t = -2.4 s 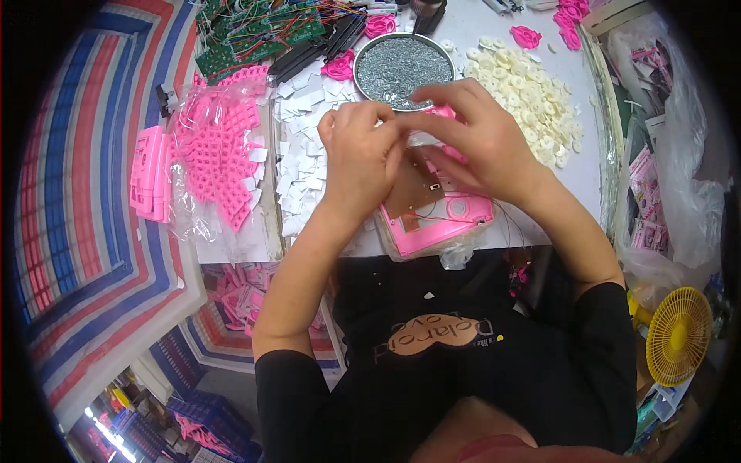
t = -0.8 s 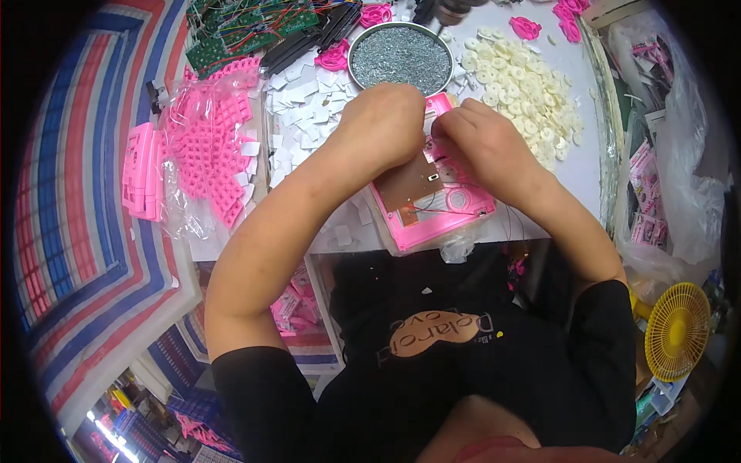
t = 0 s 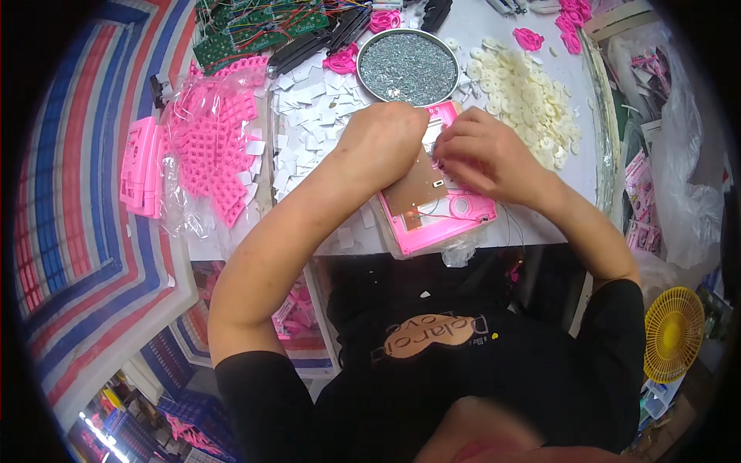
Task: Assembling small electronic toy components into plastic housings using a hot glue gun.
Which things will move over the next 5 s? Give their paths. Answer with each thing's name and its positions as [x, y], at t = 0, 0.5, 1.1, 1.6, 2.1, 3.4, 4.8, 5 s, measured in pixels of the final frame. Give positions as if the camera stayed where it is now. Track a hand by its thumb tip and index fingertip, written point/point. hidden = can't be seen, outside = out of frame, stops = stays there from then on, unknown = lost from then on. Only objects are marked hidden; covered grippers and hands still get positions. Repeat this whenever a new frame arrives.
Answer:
black and grey plastic mechanism: [435, 14] [435, 14] [435, 14] [435, 14] [433, 14] [425, 179] [426, 172] [426, 172]
dark grey electric screwdriver: hidden hidden hidden hidden hidden hidden [433, 1] [447, 9]
left hand: [416, 134]/[409, 131] [396, 113]/[396, 108] [394, 144]/[392, 139] [404, 163]/[404, 159] [394, 158]/[393, 151] [403, 171]/[401, 160] [411, 63]/[400, 64] [411, 79]/[396, 79]
right hand: [451, 168]/[442, 155] [452, 170]/[438, 154] [420, 149]/[420, 134] [432, 174]/[419, 150] [436, 14]/outside [444, 188]/[420, 158] outside outside

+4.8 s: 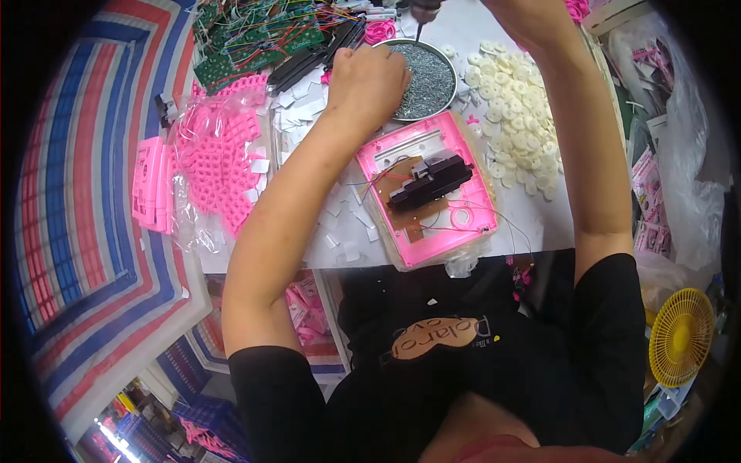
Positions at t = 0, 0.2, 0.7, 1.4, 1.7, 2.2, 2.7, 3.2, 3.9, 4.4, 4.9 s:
black and grey plastic mechanism: [430, 183] [430, 183] [428, 182] [427, 187] [426, 189] [433, 183] [438, 179] [418, 143] stops
dark grey electric screwdriver: [426, 8] [439, 17] [622, 176] [585, 163] [578, 172] [581, 258] outside outside outside outside outside
left hand: [409, 74]/[398, 75] [408, 91]/[394, 93] [428, 194]/[426, 192] [425, 209]/[408, 174] [425, 207]/[407, 174] [427, 208]/[411, 171] [423, 207]/[413, 171] [413, 204]/[385, 161] [407, 193]/[389, 148] [402, 81]/[396, 80] [409, 74]/[404, 71]
right hand: outside outside [534, 236]/[502, 128] [463, 198]/[456, 133] [436, 203]/[436, 149] [431, 242]/[436, 207] [458, 193]/[429, 143] [428, 133]/[429, 124] [438, 152]/[415, 117] outside [473, 11]/outside

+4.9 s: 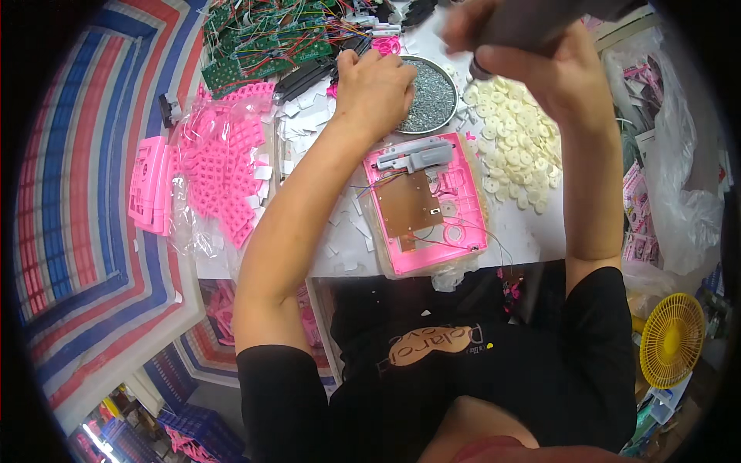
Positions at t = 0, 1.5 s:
dark grey electric screwdriver: [533, 21] [457, 26]
left hand: [413, 90]/[408, 87] [400, 179]/[400, 149]
right hand: [485, 37]/outside [479, 38]/[447, 28]

